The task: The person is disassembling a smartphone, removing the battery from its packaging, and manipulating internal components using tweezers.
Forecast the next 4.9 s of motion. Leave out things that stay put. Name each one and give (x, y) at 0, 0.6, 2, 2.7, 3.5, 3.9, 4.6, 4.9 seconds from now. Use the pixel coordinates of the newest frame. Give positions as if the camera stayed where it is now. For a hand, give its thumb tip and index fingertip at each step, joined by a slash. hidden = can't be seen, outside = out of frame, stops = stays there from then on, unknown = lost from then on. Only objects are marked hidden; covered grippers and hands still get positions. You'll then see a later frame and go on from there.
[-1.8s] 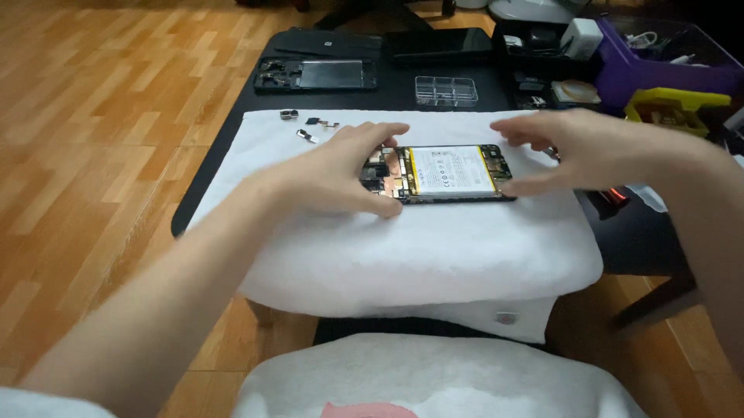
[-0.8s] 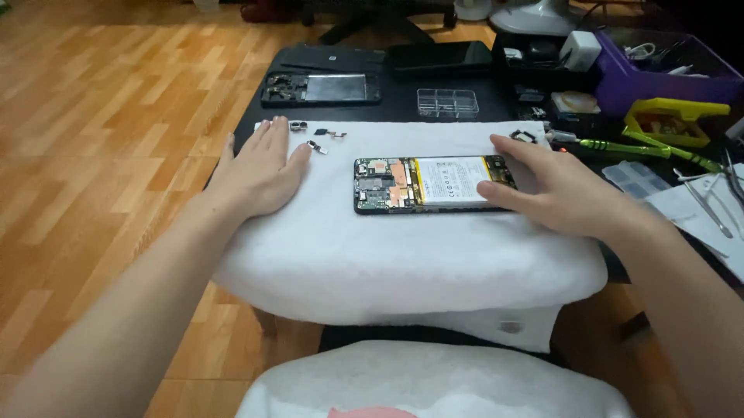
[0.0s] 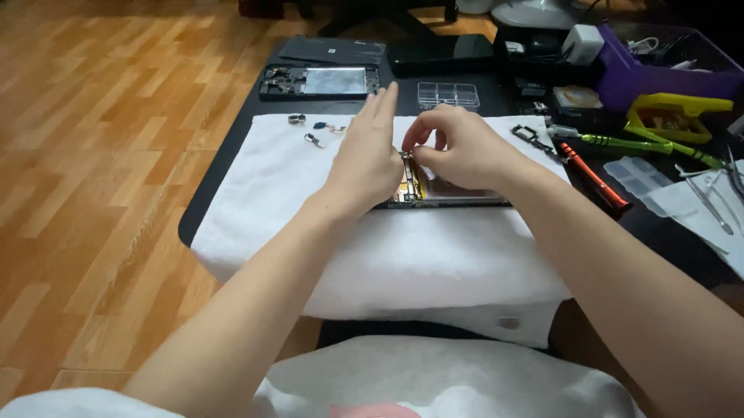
left hand: (375, 150)/(392, 87) (393, 163)/(414, 131) (382, 152)/(406, 129) (384, 154)/(406, 128) (391, 157)/(408, 128) (392, 161)/(410, 131) stops
right hand: (416, 154)/(407, 147) (403, 156)/(405, 152) (396, 151)/(405, 156) (395, 149)/(404, 159) (389, 138)/(384, 154) (410, 133)/(417, 144) (432, 221)/(409, 147) (429, 221)/(405, 147)

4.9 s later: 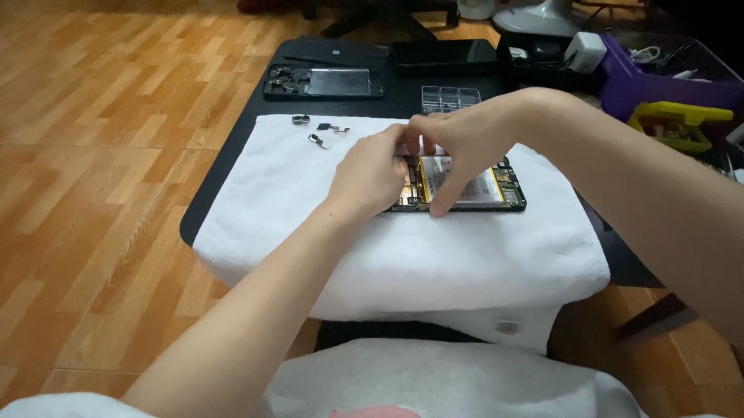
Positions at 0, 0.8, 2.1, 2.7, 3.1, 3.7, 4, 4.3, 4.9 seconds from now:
left hand: (396, 161)/(411, 136) (393, 163)/(407, 125) (390, 165)/(410, 129) (388, 168)/(409, 121) (386, 169)/(410, 119) (388, 164)/(417, 147) (391, 162)/(420, 147) (388, 163)/(425, 150) (391, 162)/(427, 150)
right hand: (433, 221)/(410, 147) (432, 213)/(399, 154) (435, 224)/(406, 166) (435, 222)/(407, 175) (436, 221)/(413, 161) (509, 200)/(474, 167) (508, 205)/(476, 186) (503, 208)/(460, 177) (519, 206)/(478, 183)

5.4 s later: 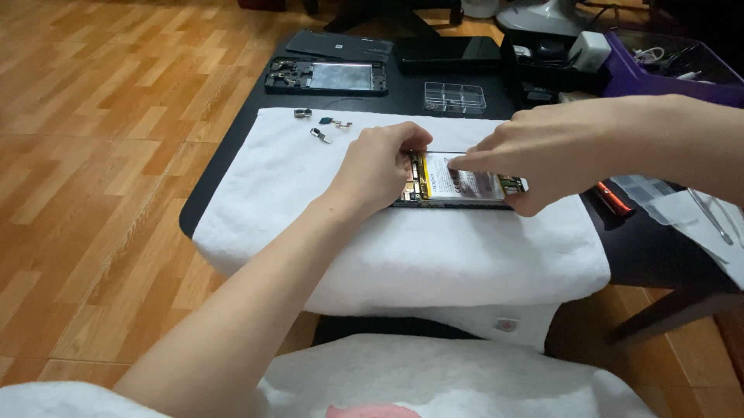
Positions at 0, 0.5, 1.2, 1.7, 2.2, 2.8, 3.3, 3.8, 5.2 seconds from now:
white phone battery with yellow edges: (463, 178) (463, 178) (463, 178) (463, 178) (464, 184) (467, 179) (465, 177) (458, 169) (462, 146)
left hand: (395, 159)/(428, 144) (422, 152)/(430, 137) (422, 204)/(480, 136) (417, 200)/(480, 162) (426, 218)/(493, 158) (426, 206)/(490, 162) (424, 202)/(490, 144) (436, 204)/(434, 119) (436, 204)/(435, 118)
right hand: (515, 205)/(453, 168) (514, 201)/(455, 179) (509, 208)/(474, 186) (514, 206)/(501, 198) (514, 202)/(507, 200) (513, 211)/(472, 180) (500, 214)/(474, 182) (497, 194)/(483, 173) (501, 142)/(493, 136)

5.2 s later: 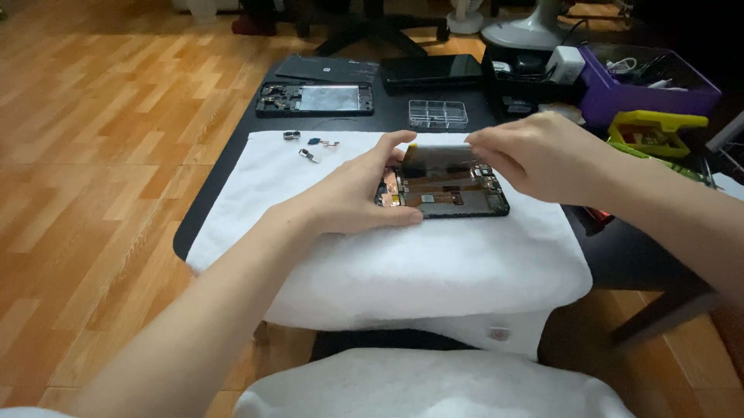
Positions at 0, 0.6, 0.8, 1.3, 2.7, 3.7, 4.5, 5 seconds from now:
white phone battery with yellow edges: (443, 161) (440, 139) (441, 123) (406, 86) (388, 107) (385, 105) (369, 89) (380, 109)
left hand: (418, 217)/(415, 137) (424, 197)/(393, 121) (416, 163)/(394, 120) (427, 98)/(413, 103) (384, 129)/(360, 96) (378, 127)/(369, 93) (360, 52)/(396, 84) (309, 80)/(380, 84)
right hand: (479, 156)/(472, 150) (470, 113)/(460, 118) (472, 97)/(463, 104) (426, 100)/(432, 94) (412, 135)/(414, 101) (407, 135)/(409, 96) (391, 117)/(386, 96) (371, 132)/(391, 82)

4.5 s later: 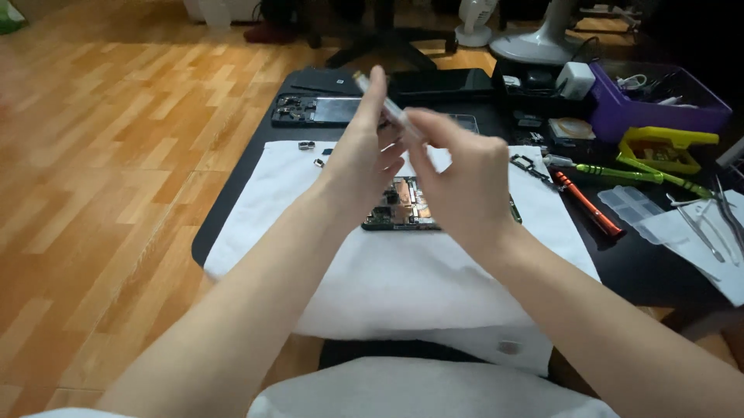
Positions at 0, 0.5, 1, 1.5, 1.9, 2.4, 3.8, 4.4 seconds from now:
white phone battery with yellow edges: (389, 107) (397, 125) (415, 133) (407, 126) (402, 130) (412, 125) (386, 135) (386, 129)
left hand: (382, 72)/(412, 100) (329, 96)/(397, 100) (418, 140)/(408, 108) (394, 124)/(379, 101) (390, 124)/(377, 104) (402, 125)/(406, 120) (356, 98)/(409, 103) (371, 106)/(404, 114)
right hand: (409, 134)/(405, 113) (389, 147)/(408, 98) (431, 121)/(428, 111) (437, 125)/(422, 120) (436, 128)/(423, 133) (427, 116)/(412, 129) (401, 125)/(396, 135) (398, 133)/(393, 138)

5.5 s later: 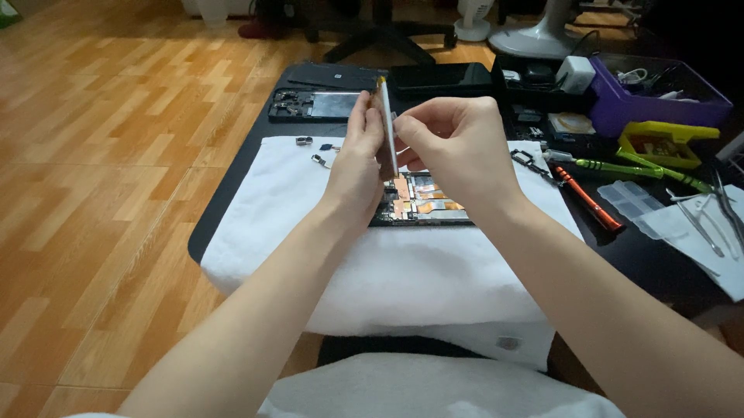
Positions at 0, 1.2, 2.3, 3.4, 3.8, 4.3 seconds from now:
left hand: (377, 102)/(369, 88) (390, 102)/(382, 94) (396, 114)/(427, 89) (387, 106)/(406, 81) (343, 88)/(408, 82) (383, 124)/(359, 58)
right hand: (396, 121)/(387, 123) (407, 126)/(399, 120) (376, 137)/(397, 120) (394, 134)/(385, 148) (392, 136)/(387, 148) (394, 130)/(391, 144)

